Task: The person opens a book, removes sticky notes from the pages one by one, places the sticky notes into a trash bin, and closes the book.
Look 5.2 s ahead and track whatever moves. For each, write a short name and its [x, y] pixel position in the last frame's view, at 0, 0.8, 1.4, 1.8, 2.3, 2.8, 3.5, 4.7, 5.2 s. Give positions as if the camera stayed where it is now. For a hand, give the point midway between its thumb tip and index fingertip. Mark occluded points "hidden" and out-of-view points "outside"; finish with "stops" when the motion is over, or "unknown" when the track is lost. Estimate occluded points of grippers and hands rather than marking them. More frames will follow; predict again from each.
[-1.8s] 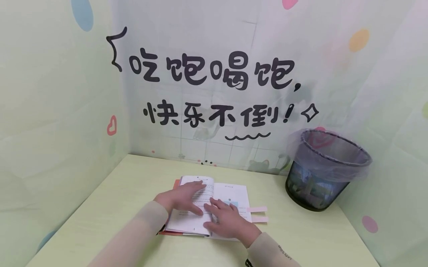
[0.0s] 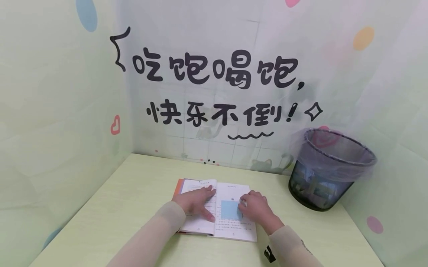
blue square sticky note: [231, 210] [230, 210] [231, 210] [231, 209] [231, 209] [232, 209] [271, 165] hidden hidden
right hand: [234, 202] [229, 203] [229, 203] [230, 204] [231, 205] [235, 204] [274, 167] [337, 147] [309, 148]

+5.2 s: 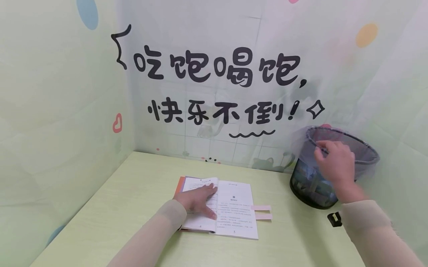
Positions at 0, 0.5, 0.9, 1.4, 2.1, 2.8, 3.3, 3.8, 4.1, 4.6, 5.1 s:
pink sticky tab: [261, 208] [261, 208] [261, 208] [261, 208] [259, 207] [286, 174] [309, 145] [341, 147] hidden hidden hidden
right hand: [311, 146] [278, 165] [262, 184] [254, 204] [259, 209] unknown

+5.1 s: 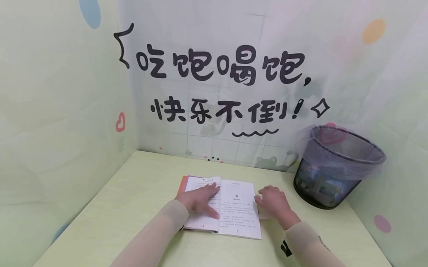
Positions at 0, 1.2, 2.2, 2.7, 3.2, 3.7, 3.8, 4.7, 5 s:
right hand: [252, 194] [247, 191] [234, 180] [226, 189] [216, 194] [208, 203] [207, 205] [206, 208] [206, 209]

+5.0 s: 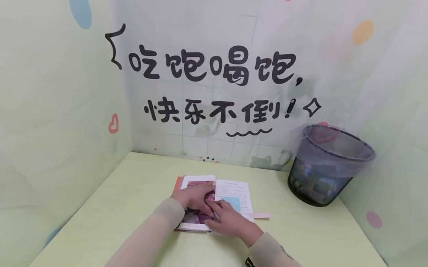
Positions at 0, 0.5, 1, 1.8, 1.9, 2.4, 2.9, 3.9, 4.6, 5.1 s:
blue square sticky note: [232, 203] [232, 203] [232, 203] [228, 207] [228, 207] [228, 207] [229, 207] [234, 208] [280, 159] [333, 136]
right hand: [201, 209] [201, 210] [221, 199] [230, 200] [230, 201] [231, 200] [231, 202] [241, 202] [285, 160] [339, 143]

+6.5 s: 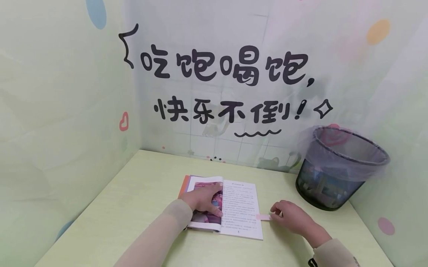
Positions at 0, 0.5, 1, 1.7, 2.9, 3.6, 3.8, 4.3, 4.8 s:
orange paperback book: [223, 207] [223, 207] [223, 207] [223, 207] [222, 206] [219, 205] [218, 206] [215, 203] [189, 201]
pink sticky tab: [264, 217] [266, 218] [266, 218] [296, 173] hidden hidden hidden hidden hidden
left hand: [218, 200] [217, 199] [217, 199] [217, 199] [217, 198] [212, 198] [212, 198] [205, 197] [152, 188]
right hand: [265, 214] [268, 219] [269, 219] [300, 176] [310, 167] [289, 196] [284, 202] [278, 207] [279, 209]

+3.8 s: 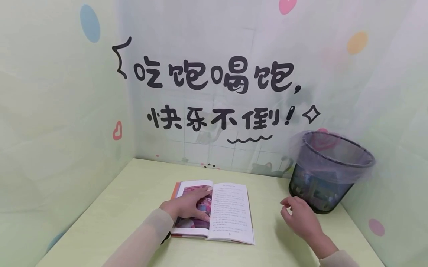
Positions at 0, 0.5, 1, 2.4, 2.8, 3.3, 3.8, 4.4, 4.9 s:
orange paperback book: [212, 211] [209, 208] [183, 207] [184, 208] [191, 209] [208, 210] [226, 212] [232, 214] [248, 208]
left hand: [205, 204] [199, 203] [146, 195] [167, 203] [173, 207] [189, 210] [207, 212] [212, 213] [206, 207]
right hand: [276, 206] [271, 211] [271, 213] [268, 214] [267, 213] [263, 214] [250, 217] [242, 218] [249, 195]

